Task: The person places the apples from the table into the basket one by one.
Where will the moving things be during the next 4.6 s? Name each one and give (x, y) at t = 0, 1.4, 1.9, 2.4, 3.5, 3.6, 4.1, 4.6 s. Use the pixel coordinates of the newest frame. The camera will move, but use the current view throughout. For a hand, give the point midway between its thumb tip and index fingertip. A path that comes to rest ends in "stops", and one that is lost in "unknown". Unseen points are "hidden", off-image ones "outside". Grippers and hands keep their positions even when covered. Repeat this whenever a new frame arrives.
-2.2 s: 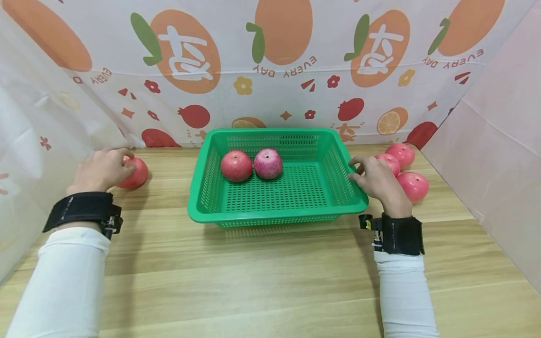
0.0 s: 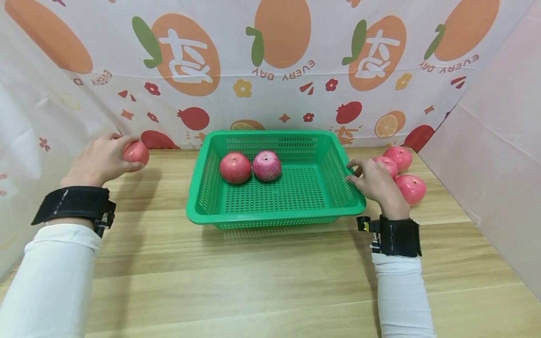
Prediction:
red apple: (134, 154) (165, 130) (178, 125) (191, 123) (222, 124) (225, 124) (250, 129) (272, 132)
left hand: (125, 153) (155, 129) (166, 124) (181, 121) (213, 121) (216, 122) (240, 129) (263, 134)

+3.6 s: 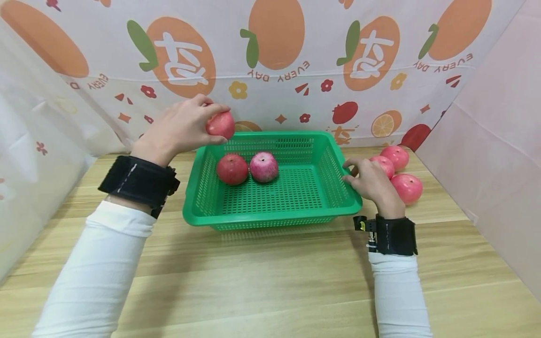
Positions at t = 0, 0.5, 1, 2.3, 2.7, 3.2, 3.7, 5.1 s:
red apple: (220, 126) (246, 130) (267, 133) (287, 148) (292, 151) (289, 152) (294, 155) (296, 168)
left hand: (212, 124) (235, 130) (258, 135) (278, 150) (283, 153) (282, 152) (286, 156) (284, 164)

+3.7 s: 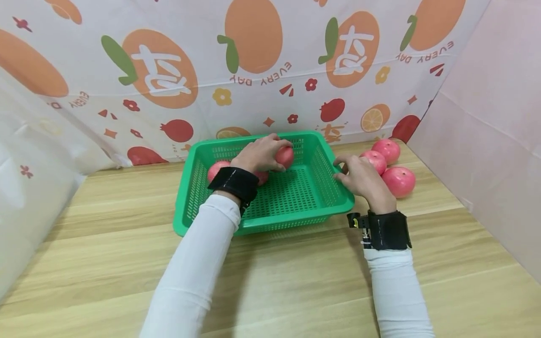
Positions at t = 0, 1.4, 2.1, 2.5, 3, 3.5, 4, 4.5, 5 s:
red apple: (282, 157) (286, 169) stops
left hand: (275, 158) (274, 166) (272, 165) (273, 166) (274, 162) (235, 147) (191, 162) (176, 182) (174, 183)

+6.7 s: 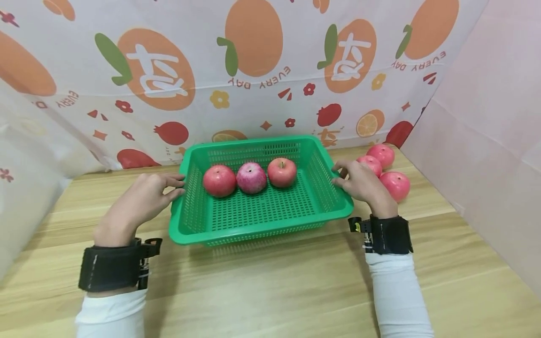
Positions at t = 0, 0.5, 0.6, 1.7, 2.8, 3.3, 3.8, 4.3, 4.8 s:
right hand: (320, 177) (336, 161) (337, 161) (377, 157) (382, 168) (379, 173) (377, 175) stops

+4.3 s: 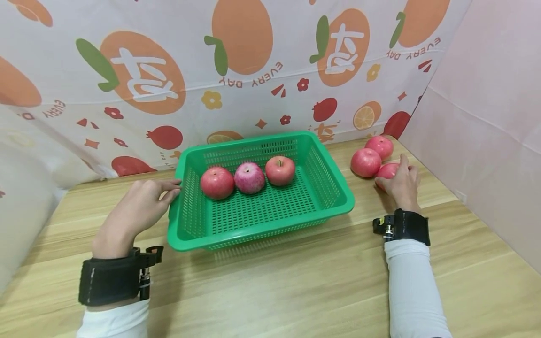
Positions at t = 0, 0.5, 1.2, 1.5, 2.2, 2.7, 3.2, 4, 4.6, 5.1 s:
pinkish-red apple: (391, 177) (390, 176) (398, 166) (399, 162) (396, 151) (393, 151) (390, 149) (386, 147) (371, 149) (351, 147)
right hand: (377, 167) (374, 170) (384, 157) (384, 153) (380, 141) (376, 138) (372, 135) (366, 133) (351, 136) (330, 136)

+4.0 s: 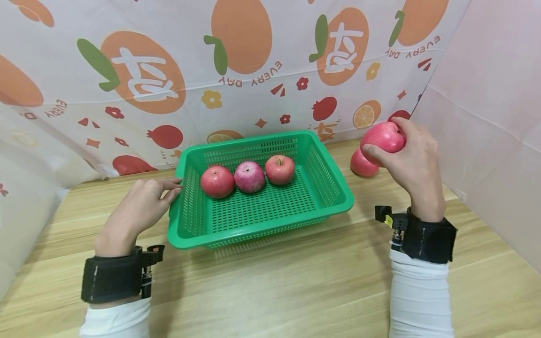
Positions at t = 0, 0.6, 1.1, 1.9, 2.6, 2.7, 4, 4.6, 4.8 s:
pinkish-red apple: (382, 144) (368, 146) (348, 144) (324, 140) (311, 139) (310, 138) (275, 152) (269, 158) (268, 158)
right hand: (365, 132) (350, 135) (329, 134) (304, 132) (290, 132) (290, 131) (253, 150) (248, 158) (246, 157)

